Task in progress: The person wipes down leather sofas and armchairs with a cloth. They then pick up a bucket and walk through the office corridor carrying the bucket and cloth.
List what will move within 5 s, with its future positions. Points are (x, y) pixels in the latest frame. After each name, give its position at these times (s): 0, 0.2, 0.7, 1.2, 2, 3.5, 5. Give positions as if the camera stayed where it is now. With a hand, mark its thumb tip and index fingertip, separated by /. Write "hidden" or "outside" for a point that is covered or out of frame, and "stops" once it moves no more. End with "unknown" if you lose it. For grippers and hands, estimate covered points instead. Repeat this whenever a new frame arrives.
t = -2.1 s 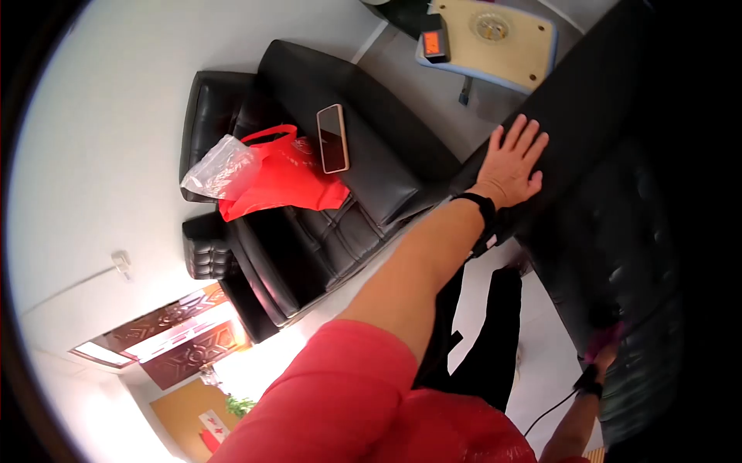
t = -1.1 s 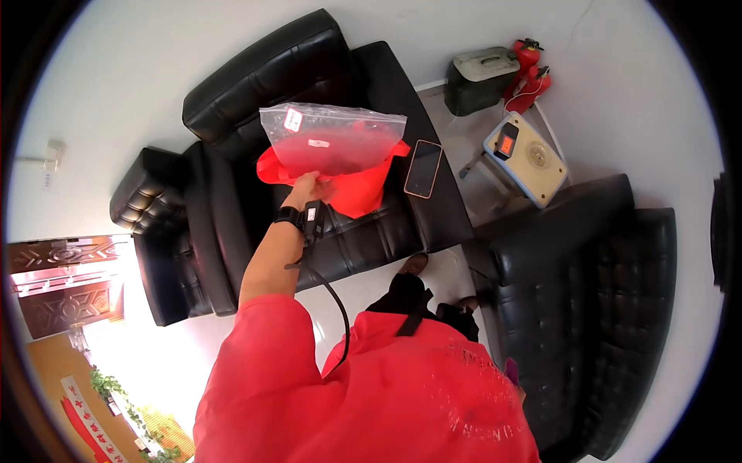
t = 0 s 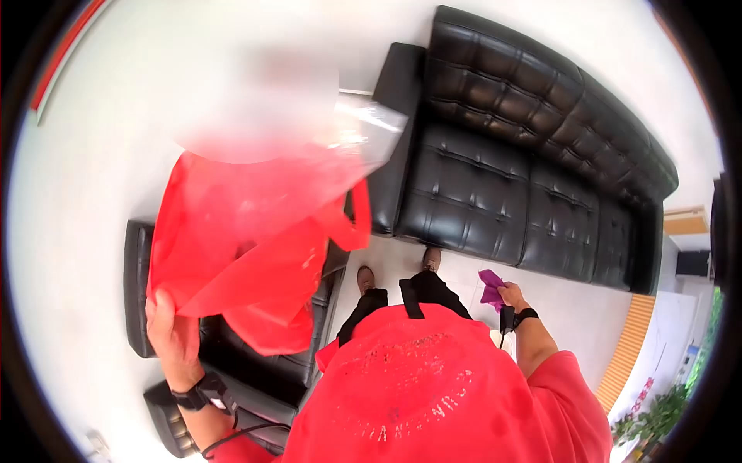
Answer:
purple cloth: (492, 288) (501, 294) (515, 310) (521, 270) (361, 174) (367, 205) (211, 198)
red tote bag with clear plastic pouch: (257, 231) (366, 154) (450, 105) (444, 130) (451, 131) stops
smartphone in pink case: (266, 234) (266, 234) (266, 234) (266, 234) (264, 222) (379, 144) (379, 144)
left hand: (154, 293)/(167, 260) (252, 154)/(275, 127) (429, 95)/(438, 97) (421, 153)/(430, 163) (285, 229)/(257, 237) (350, 179)/(337, 165) (214, 197)/(202, 194)
right hand: (498, 288)/(498, 287) (506, 292)/(506, 293) (518, 313)/(518, 316) (526, 273)/(525, 276) (360, 192)/(356, 175) (370, 211)/(361, 203) (347, 189)/(344, 185)

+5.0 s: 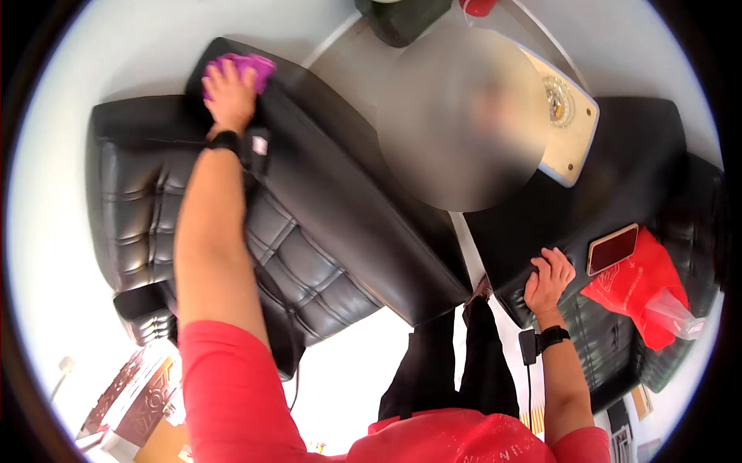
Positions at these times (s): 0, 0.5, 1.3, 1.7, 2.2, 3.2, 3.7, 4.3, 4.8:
purple cloth: (241, 73) (296, 165) (423, 264) (435, 311) (388, 341) (550, 391) (505, 430) (525, 380) (528, 369)
left hand: (248, 73)/(223, 60) (308, 171)/(278, 151) (431, 286)/(426, 250) (423, 320)/(441, 307) (393, 343)/(389, 333) (549, 395)/(549, 386) (506, 433)/(505, 427) (523, 384)/(526, 373) (528, 373)/(532, 364)
right hand: (535, 273)/(536, 260) (535, 273)/(537, 260) (540, 278)/(543, 270) (545, 352)/(548, 346) (414, 449)/(412, 446) (425, 443)/(423, 438) (426, 435)/(424, 428) (473, 397)/(467, 392) (482, 389)/(475, 385)

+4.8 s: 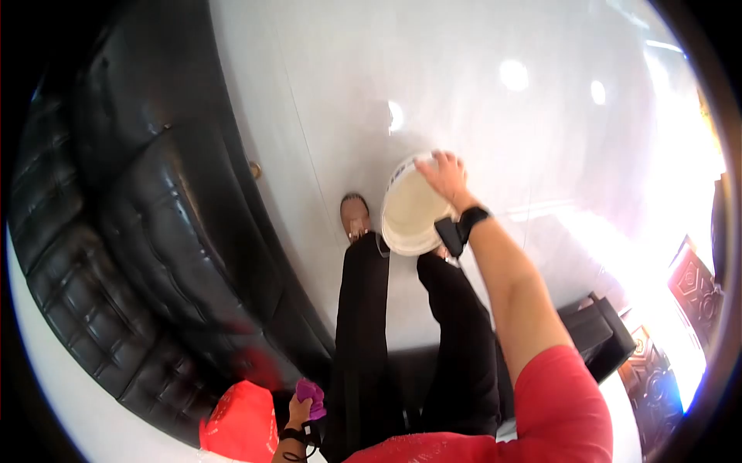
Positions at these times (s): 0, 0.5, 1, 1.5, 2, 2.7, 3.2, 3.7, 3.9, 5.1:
purple cloth: (311, 397) (294, 407) (297, 428) (199, 341) hidden (80, 89) (84, 41) hidden hidden hidden
white plastic bucket: (417, 206) (424, 206) (522, 237) (602, 270) (582, 31) hidden hidden hidden hidden hidden
left hand: (310, 400)/(306, 395) (294, 410)/(289, 404) (301, 429)/(292, 419) (192, 340)/(196, 329) unknown
right hand: (418, 164)/(433, 156) (454, 208)/(447, 229) (567, 263)/(568, 282) (639, 255)/(634, 293) unknown

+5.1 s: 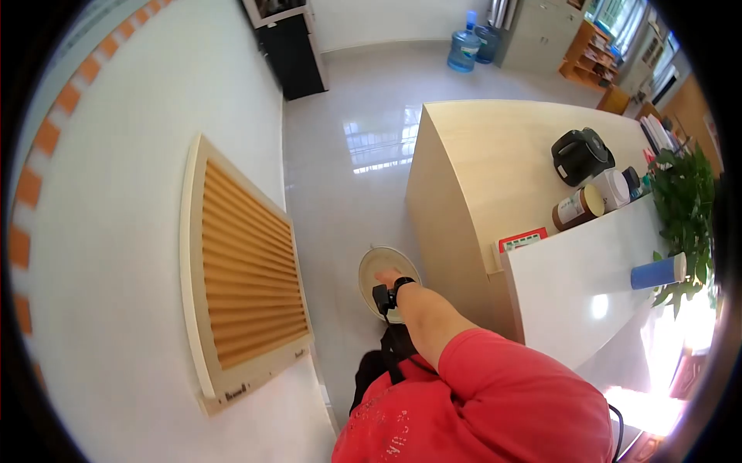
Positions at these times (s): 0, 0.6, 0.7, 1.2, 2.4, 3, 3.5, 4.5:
purple cloth: hidden hidden hidden hidden (312, 50) (372, 26) (428, 20) (492, 35)
white plastic bucket: (387, 280) (374, 214) (366, 186) (367, 130) (427, 111) (443, 91) (472, 85) (548, 91)
left hand: (307, 401)/(301, 391) (268, 277)/(269, 269) (262, 246)/(264, 239) (272, 163)/(276, 159) (309, 49)/(310, 50) (380, 28)/(380, 32) (430, 19)/(429, 22) (494, 34)/(491, 36)
right hand: (375, 274)/(379, 277) (367, 207)/(369, 210) (361, 179)/(364, 183) (364, 125)/(365, 127) (436, 113)/(432, 115) (446, 95)/(443, 94) (475, 87)/(470, 84) (549, 93)/(547, 90)

